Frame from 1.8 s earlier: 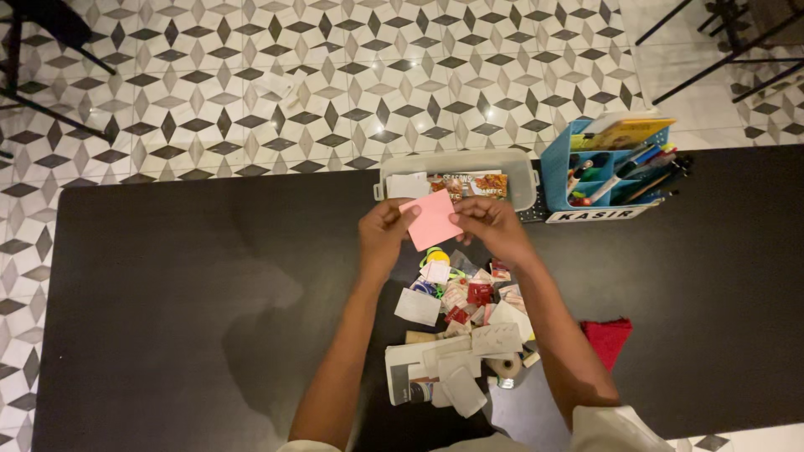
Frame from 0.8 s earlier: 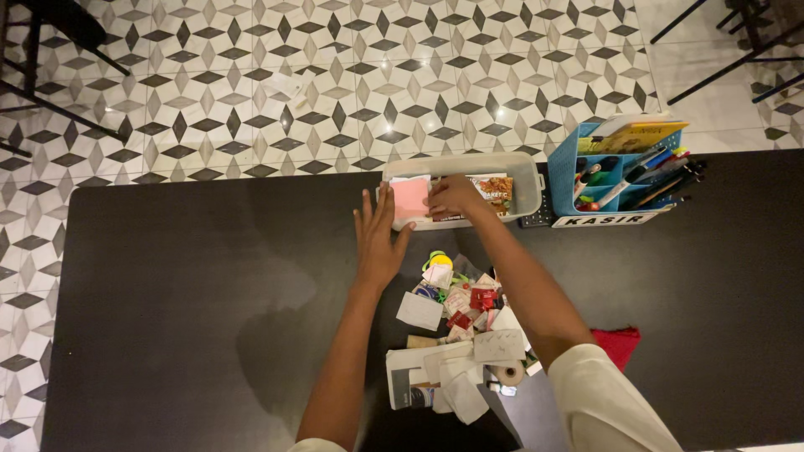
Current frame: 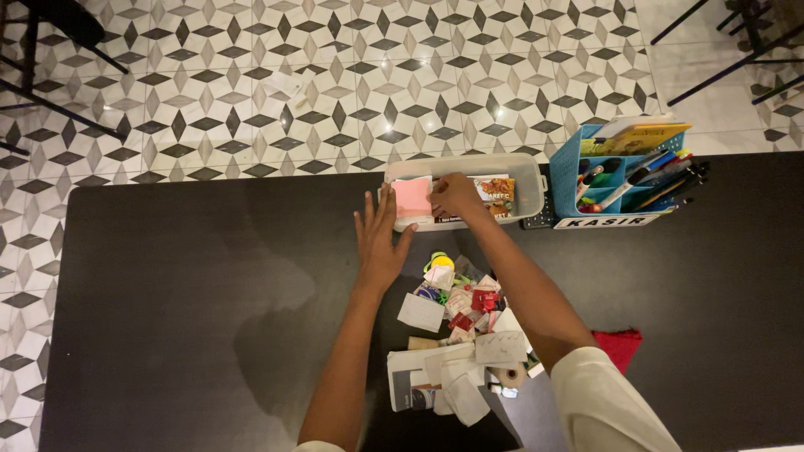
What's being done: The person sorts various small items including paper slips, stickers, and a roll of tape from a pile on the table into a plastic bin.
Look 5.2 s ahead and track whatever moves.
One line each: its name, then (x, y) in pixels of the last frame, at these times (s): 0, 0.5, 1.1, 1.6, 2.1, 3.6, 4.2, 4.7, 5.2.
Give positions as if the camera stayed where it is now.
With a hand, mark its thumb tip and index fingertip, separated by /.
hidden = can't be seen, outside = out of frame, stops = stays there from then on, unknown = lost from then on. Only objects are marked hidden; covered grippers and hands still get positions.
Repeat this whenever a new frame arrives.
pink sticky note pad: (413, 197) (415, 198) (482, 190) (483, 193) (487, 192) stops
small stack of white paper slips: (466, 399) (466, 399) (466, 399) (466, 399) (466, 399) (466, 399) (466, 399) (469, 405) (492, 388)
left hand: (414, 226)/(391, 189) (413, 226)/(389, 189) (412, 226)/(386, 189) (413, 227)/(388, 188) (412, 227)/(389, 189) (425, 361)/(398, 323) (429, 361)/(395, 317) (419, 359)/(397, 323) (423, 354)/(395, 317)
right hand: (428, 197)/(434, 199) (435, 197)/(433, 191) (501, 186)/(506, 186) (497, 196)/(488, 193) (488, 204)/(480, 195) (502, 345)/(521, 314) (513, 374)/(543, 348) (458, 395)/(470, 367) (490, 376)/(495, 353)

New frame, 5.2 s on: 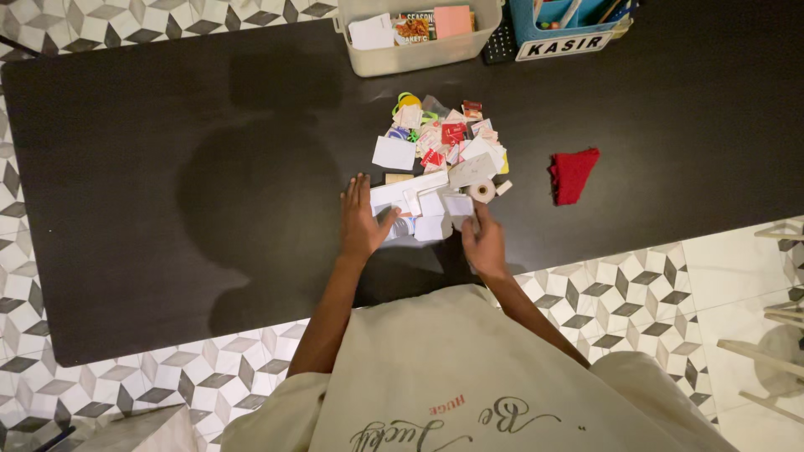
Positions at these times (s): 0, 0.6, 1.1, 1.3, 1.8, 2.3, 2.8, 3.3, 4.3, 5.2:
small stack of white paper slips: (460, 208) (431, 209) (436, 166) (439, 95) (418, 14) (408, 21) (404, 27) (411, 21) stops
left hand: (398, 210)/(365, 177) (421, 205)/(423, 203) (419, 173)/(411, 154) (426, 120)/(418, 97) (412, 67)/(393, 23) (408, 69)/(391, 19) (406, 71)/(391, 23) (408, 67)/(393, 20) (405, 70)/(392, 19) (386, 133)/(371, 94)
right hand: (464, 221)/(468, 200) (436, 222)/(438, 208) (453, 186)/(455, 167) (465, 109)/(470, 91) (444, 11)/(432, 13) (436, 24)/(427, 14) (412, 54)/(405, 49) (450, 37)/(456, 44) (437, 52)/(439, 66) (457, 140)/(453, 121)

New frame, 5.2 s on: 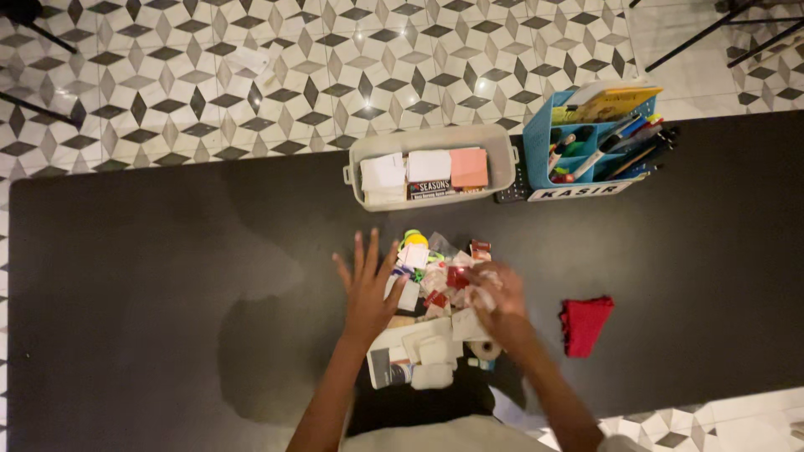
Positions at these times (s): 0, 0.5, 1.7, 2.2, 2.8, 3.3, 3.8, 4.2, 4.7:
folded white paper slip: hidden hidden (437, 318) (450, 322) (442, 336) (442, 346) (439, 360) (439, 372) (438, 350)
navy, yellow and white business cards: hidden hidden hidden (425, 312) (409, 329) (406, 336) (402, 351) (403, 353) (399, 324)
left hand: (405, 275)/(394, 241) (394, 341)/(364, 309) (403, 331)/(374, 296) (401, 330)/(368, 296) (416, 341)/(420, 326) (419, 348)/(422, 328) (414, 359)/(417, 342) (402, 348)/(419, 341) (413, 338)/(413, 319)
right hand: (473, 290)/(470, 274) (428, 343)/(428, 310) (449, 329)/(437, 303) (447, 322)/(454, 309) (450, 331)/(449, 322) (454, 339)/(457, 329) (444, 356)/(445, 348) (449, 384)/(453, 376) (445, 370)/(452, 348)

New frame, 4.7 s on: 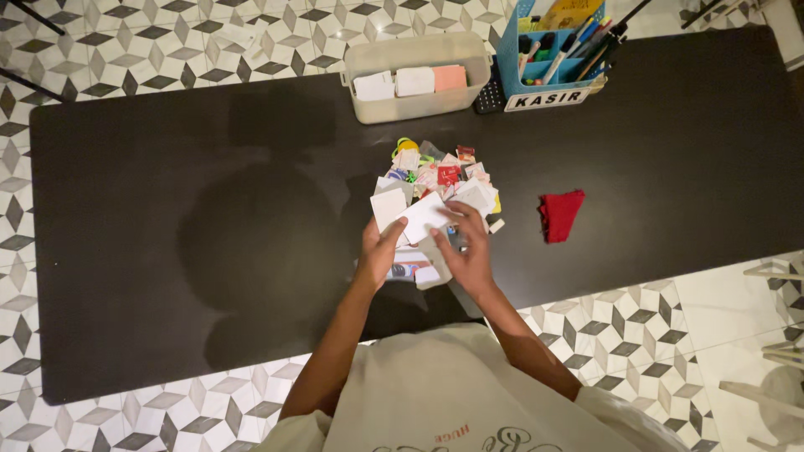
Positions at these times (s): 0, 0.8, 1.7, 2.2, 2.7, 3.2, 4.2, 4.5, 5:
folded white paper slip: (425, 216) (447, 121) (438, 71) (441, 74) (442, 76) (440, 65) (440, 77) (441, 76) (446, 79)
navy, yellow and white business cards: (389, 211) (374, 143) (369, 125) (371, 127) (404, 90) (402, 95) (401, 99) (401, 97) (415, 141)
left hand: (403, 221)/(402, 208) (389, 141)/(386, 138) (375, 129)/(361, 97) (378, 133)/(360, 102) (394, 114)/(399, 68) (395, 121)/(399, 74) (397, 116)/(398, 80) (397, 116)/(398, 80) (426, 139)/(429, 143)
right hand: (433, 235)/(438, 212) (469, 113)/(464, 104) (460, 60)/(451, 59) (466, 72)/(453, 59) (426, 94)/(431, 98) (429, 75)/(437, 94) (420, 87)/(424, 96) (423, 82)/(426, 92) (442, 144)/(440, 125)

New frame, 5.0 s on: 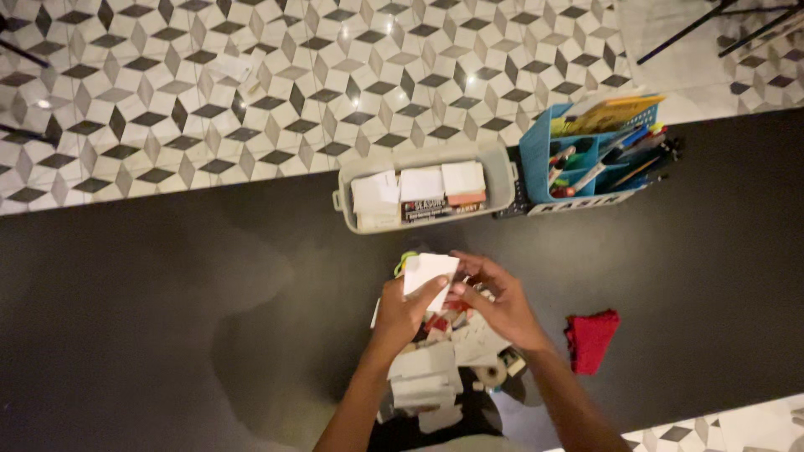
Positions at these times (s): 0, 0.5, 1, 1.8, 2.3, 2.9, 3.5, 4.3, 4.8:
navy, yellow and white business cards: (430, 279) (432, 313) (452, 337) (436, 354) (440, 381) (427, 364) (420, 257) (374, 197) (373, 196)
left hand: (441, 281)/(445, 278) (435, 335)/(437, 309) (431, 371)/(418, 329) (412, 387)/(418, 358) (420, 393)/(426, 369) (405, 376)/(411, 354) (397, 263)/(402, 247) (371, 235)/(335, 202) (371, 236)/(336, 202)
right hand: (460, 287)/(456, 260) (455, 317)/(452, 303) (463, 365)/(480, 328) (486, 380)/(471, 370) outside/(456, 424) (452, 422)/(449, 392) (444, 296)/(441, 267) (391, 213)/(386, 194) (390, 209)/(391, 198)

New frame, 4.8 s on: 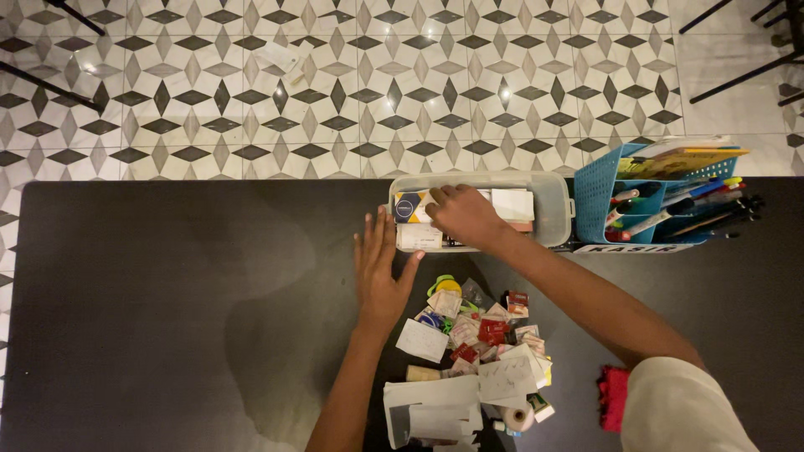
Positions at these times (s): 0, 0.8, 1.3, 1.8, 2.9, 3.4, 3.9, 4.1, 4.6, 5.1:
printed picture card with white slips: (440, 437) (440, 437) (440, 437) (440, 437) (440, 437) (444, 407) (439, 401) (448, 420) (448, 446) (428, 425)
rounded white paper scrap: outside outside outside outside outside (477, 437) (487, 437) outside outside (485, 448)
left hand: (421, 253)/(389, 214) (421, 255)/(390, 218) (420, 256)/(389, 219) (410, 304)/(384, 268) (407, 390)/(391, 365) (433, 411)/(412, 382) (432, 400)/(426, 380) (440, 414)/(436, 396) (439, 440)/(440, 417) (414, 419)/(415, 406)
right hand: (437, 224)/(439, 213) (427, 230)/(428, 210) (432, 221)/(444, 209) (500, 319)/(503, 312) (466, 420)/(475, 394) (479, 418)/(482, 403) (491, 419)/(494, 404) outside outside (498, 432)/(500, 421)

